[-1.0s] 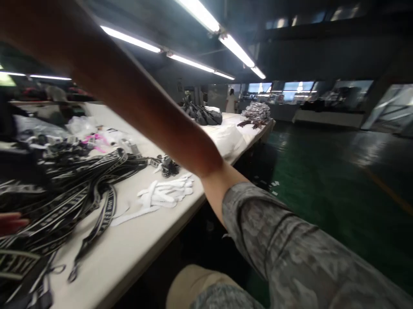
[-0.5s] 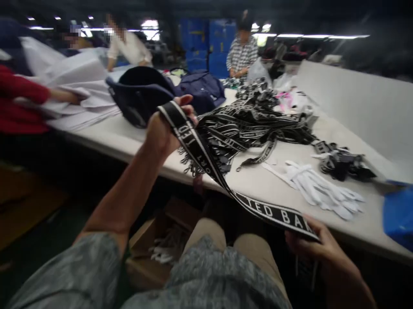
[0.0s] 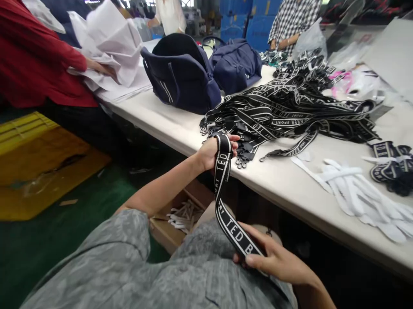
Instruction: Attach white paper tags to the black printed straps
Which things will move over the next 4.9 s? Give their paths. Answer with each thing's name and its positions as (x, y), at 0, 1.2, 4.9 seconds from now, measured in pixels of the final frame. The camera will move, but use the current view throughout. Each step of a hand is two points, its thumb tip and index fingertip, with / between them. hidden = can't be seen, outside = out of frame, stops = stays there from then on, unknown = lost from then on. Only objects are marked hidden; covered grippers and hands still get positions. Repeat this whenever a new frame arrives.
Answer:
black printed strap: (221, 206) (229, 196) (214, 190)
left hand: (232, 141)/(238, 139) (223, 171)/(223, 169) (182, 165)/(183, 162)
right hand: (245, 259)/(230, 224) (237, 229)/(232, 220) (257, 218)/(250, 214)

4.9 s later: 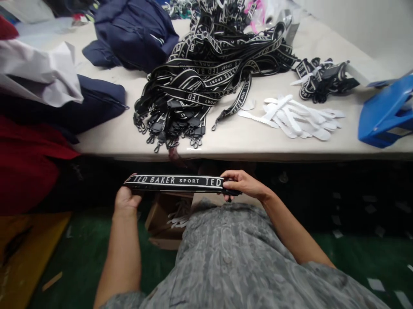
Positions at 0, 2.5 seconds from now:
black printed strap: (179, 182) (217, 158)
right hand: (222, 186)/(219, 185) (229, 141)/(219, 141)

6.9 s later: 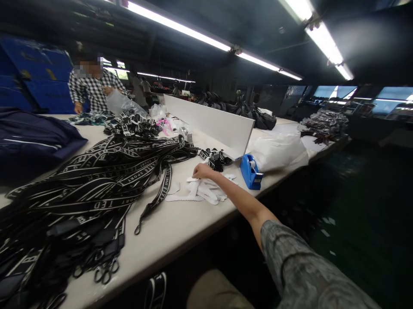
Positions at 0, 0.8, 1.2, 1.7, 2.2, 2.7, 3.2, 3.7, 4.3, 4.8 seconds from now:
black printed strap: hidden hidden (142, 295) outside (146, 306) outside outside outside outside outside
white paper tag: (177, 198) (180, 192) (162, 269) outside outside outside outside outside outside outside
right hand: (190, 178)/(193, 179) (182, 199)/(185, 199) (156, 272)/(157, 260) outside outside outside outside outside outside outside

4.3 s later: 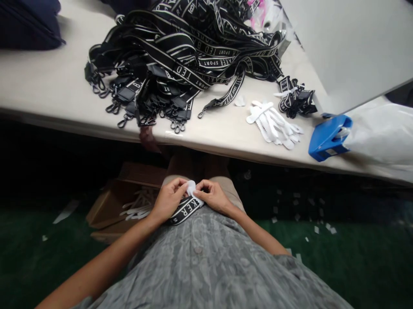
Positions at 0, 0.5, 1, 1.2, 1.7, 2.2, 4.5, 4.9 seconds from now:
black printed strap: (186, 209) (187, 207) (188, 208) (187, 207) (190, 201) (195, 189) (293, 82) (297, 88)
right hand: (192, 193)/(197, 194) (192, 186)/(196, 191) (191, 189)/(194, 188) (192, 188)/(196, 189) (198, 181)/(197, 184) (195, 181)/(198, 193) (288, 69)/(292, 69) (237, 68)/(240, 71)

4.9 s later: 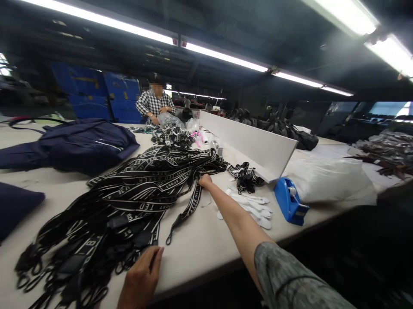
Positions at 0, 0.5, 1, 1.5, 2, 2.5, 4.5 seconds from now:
black printed strap: (195, 194) (210, 171) hidden hidden (156, 295) outside (120, 298)
left hand: (163, 252)/(163, 250) (163, 251)/(163, 254) (202, 248)/(182, 196) (26, 242)/(47, 207) (140, 282)/(155, 243) (128, 289)/(136, 259) unknown
right hand: (195, 178)/(197, 178) (203, 125)/(205, 129) unknown

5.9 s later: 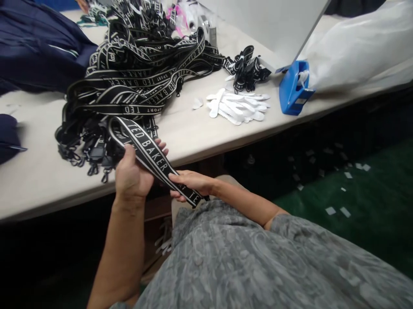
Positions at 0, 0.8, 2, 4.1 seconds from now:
black printed strap: (155, 160) (147, 178) (185, 170) hidden
left hand: (128, 145)/(151, 140) (138, 156)/(140, 151) unknown
right hand: (167, 176)/(169, 186) (163, 189)/(163, 199) (179, 171)/(167, 162) (239, 87)/(239, 88)

